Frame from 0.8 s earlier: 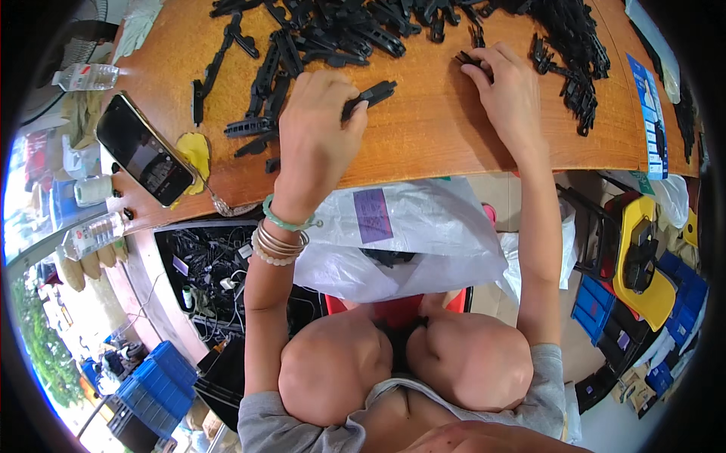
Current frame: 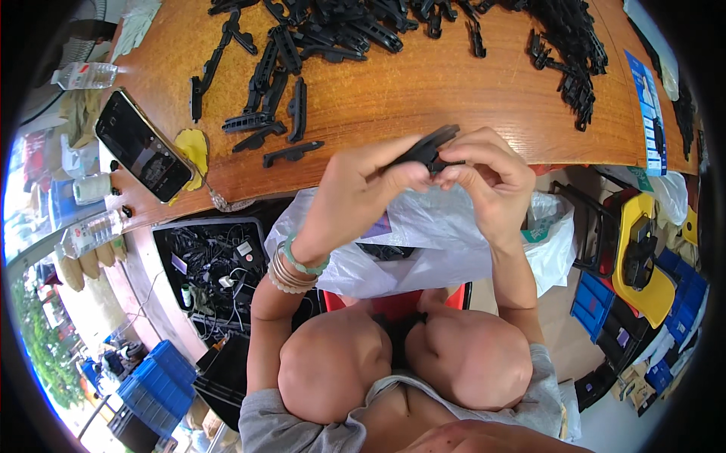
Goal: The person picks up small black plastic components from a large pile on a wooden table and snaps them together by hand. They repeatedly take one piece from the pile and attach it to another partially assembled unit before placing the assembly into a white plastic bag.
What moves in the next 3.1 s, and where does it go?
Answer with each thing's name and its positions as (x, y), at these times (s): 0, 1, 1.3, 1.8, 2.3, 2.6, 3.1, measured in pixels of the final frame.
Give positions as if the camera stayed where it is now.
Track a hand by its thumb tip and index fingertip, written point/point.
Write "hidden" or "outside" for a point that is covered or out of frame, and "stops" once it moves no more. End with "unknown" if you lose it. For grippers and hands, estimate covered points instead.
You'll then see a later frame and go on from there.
long black plastic housing: (422, 149) (431, 180) (416, 234) hidden hidden hidden hidden
left hand: (419, 165)/(426, 140) (425, 199)/(426, 162) (370, 189)/(372, 160) (352, 295)/(363, 273) (333, 307)/(363, 289) (371, 252)/(374, 213) (327, 216)/(321, 198)
right hand: (444, 168)/(441, 150) (434, 189)/(440, 160) (436, 231)/(431, 210) (418, 287)/(414, 271) (477, 296)/(455, 288) (457, 294)/(427, 284) (465, 201)/(429, 196)

